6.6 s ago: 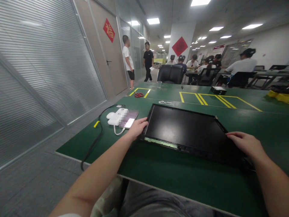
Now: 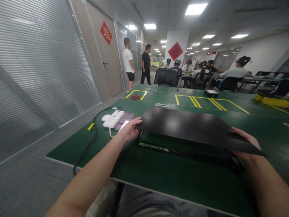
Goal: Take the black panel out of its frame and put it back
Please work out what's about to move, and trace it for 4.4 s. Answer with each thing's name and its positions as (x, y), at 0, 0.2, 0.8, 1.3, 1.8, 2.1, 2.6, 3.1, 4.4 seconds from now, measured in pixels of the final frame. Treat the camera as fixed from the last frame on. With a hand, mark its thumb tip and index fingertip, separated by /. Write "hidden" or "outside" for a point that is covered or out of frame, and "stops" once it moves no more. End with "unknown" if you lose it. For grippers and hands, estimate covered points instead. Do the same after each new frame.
black flat panel: (190, 126) (181, 125) (173, 125) (180, 127) (181, 131) stops
left hand: (142, 122)/(145, 118) (140, 120)/(143, 114) (141, 120)/(143, 112) (147, 127)/(148, 119) (148, 129)/(148, 123) (148, 130)/(148, 123) (147, 132)/(148, 122) (148, 128)/(149, 122) (146, 130)/(147, 125)

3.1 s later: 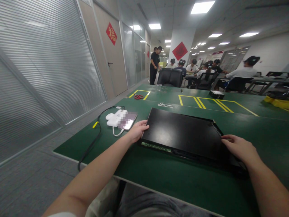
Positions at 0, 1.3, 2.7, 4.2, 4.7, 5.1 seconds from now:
left hand: (151, 128)/(152, 122) (149, 130)/(150, 125) (143, 129)/(150, 125) (145, 125)/(147, 121) (145, 124)/(145, 120) (145, 124)/(144, 119)

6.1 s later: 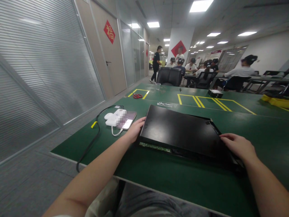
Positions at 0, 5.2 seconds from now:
black flat panel: (182, 129) (229, 122)
left hand: (148, 123)/(150, 118) (150, 129)/(152, 125)
right hand: (222, 137)/(220, 139) (250, 135)/(257, 132)

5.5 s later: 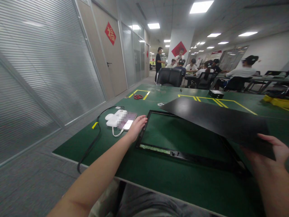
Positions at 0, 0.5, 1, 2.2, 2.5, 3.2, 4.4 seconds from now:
black flat panel: (218, 121) (195, 124) (181, 125) (181, 126) (183, 129) (184, 130) (183, 132)
left hand: (145, 118)/(146, 116) (140, 116)/(145, 114) (138, 118)/(142, 111) (145, 122)/(148, 115) (147, 125)/(150, 118) (148, 128)/(150, 121) (149, 128)/(148, 122)
right hand: (253, 137)/(262, 135) (246, 136)/(245, 131) (228, 137)/(222, 132) (230, 133)/(227, 132) (231, 135)/(228, 133) (223, 137)/(224, 137) (224, 139)/(223, 139)

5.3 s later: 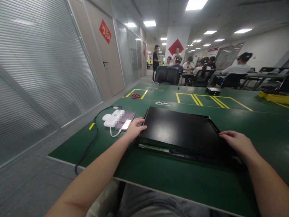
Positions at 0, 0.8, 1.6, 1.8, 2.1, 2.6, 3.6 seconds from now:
left hand: (147, 127)/(146, 122) (146, 131)/(147, 125) (141, 129)/(142, 126) (141, 129)/(142, 127) (141, 129)/(144, 127) (143, 125)/(146, 121) (147, 123)/(143, 118)

